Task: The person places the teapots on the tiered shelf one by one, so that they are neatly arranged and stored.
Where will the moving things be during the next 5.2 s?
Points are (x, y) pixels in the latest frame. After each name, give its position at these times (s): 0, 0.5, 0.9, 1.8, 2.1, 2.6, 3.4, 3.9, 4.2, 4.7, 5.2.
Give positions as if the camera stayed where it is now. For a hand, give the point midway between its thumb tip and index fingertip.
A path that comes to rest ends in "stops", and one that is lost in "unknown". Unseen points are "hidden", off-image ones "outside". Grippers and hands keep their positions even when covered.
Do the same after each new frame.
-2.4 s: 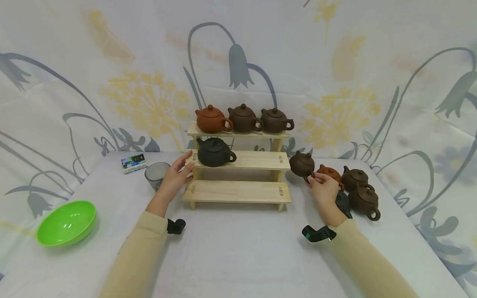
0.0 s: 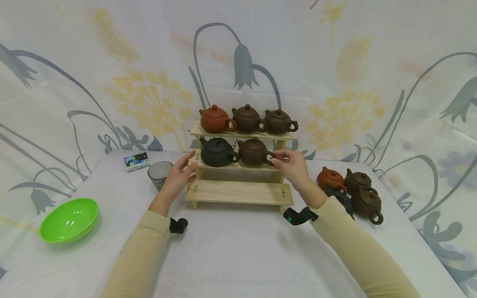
dark green flat teapot: (340, 201) (340, 201) (340, 201) (340, 201) (340, 201) (340, 201) (340, 201) (337, 207) (338, 206) (336, 206) (328, 194)
right hand: (273, 157) (271, 157) (278, 162) (308, 175) (317, 182) (333, 196) (351, 212) (347, 221) (353, 219) (353, 214) (348, 201)

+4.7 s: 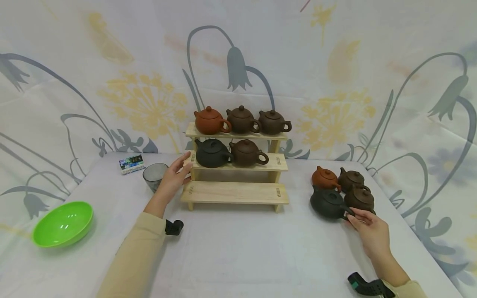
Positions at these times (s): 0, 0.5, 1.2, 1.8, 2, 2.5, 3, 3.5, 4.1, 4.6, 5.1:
dark green flat teapot: (328, 203) (320, 192) (304, 166) (289, 161) (284, 160) (281, 159) (276, 158) stops
right hand: (347, 212) (341, 199) (329, 173) (311, 164) (307, 162) (302, 162) (296, 161) (297, 166) (319, 182) (331, 185) (330, 188)

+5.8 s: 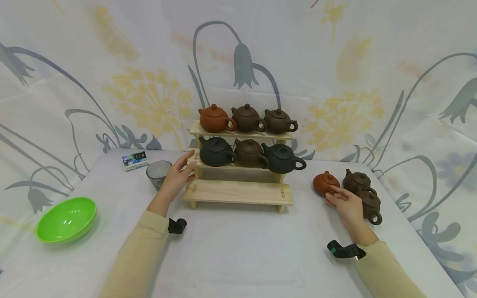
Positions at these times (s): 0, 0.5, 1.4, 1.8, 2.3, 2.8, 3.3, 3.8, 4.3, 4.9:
small red clay teapot: (326, 185) (311, 188) (275, 193) (254, 192) (231, 190) (219, 187) (212, 186) stops
right hand: (329, 191) (322, 197) (291, 201) (270, 200) (246, 195) (232, 192) (224, 192) (236, 191) (274, 192) (316, 195)

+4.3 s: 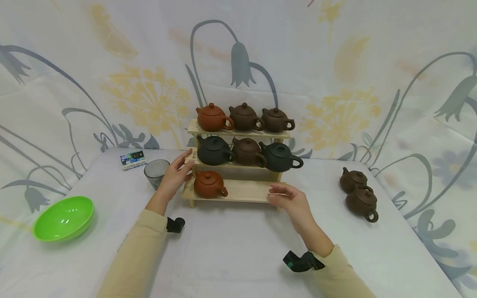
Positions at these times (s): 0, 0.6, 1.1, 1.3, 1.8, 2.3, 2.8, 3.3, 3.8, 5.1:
tall brown clay teapot: (361, 201) (361, 201) (361, 201) (361, 201) (361, 201) (361, 201) (357, 203) (336, 200) (314, 196) (255, 188)
right hand: (271, 191) (313, 193) (343, 199) (353, 203) (377, 212) (370, 218) (365, 219) (346, 215) (328, 212) (272, 201)

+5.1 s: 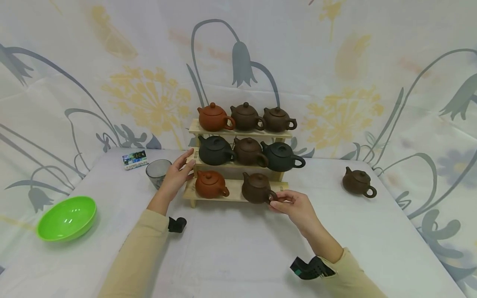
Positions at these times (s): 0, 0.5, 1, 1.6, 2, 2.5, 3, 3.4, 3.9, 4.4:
tall brown clay teapot: (256, 188) (244, 184) stops
right hand: (273, 201) (261, 197) (259, 196) (290, 199) (312, 199) (335, 198) (359, 193) (371, 191) (374, 194) (369, 195)

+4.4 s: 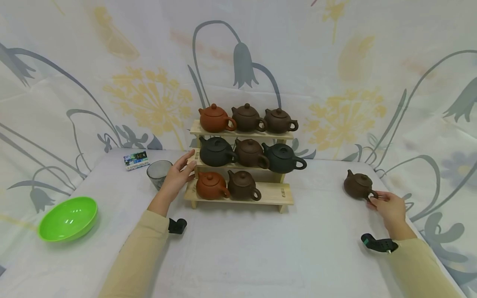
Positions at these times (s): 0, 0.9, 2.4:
squat brown clay teapot: (359, 185) (328, 192) (274, 187)
right hand: (371, 197) (346, 201) (294, 194)

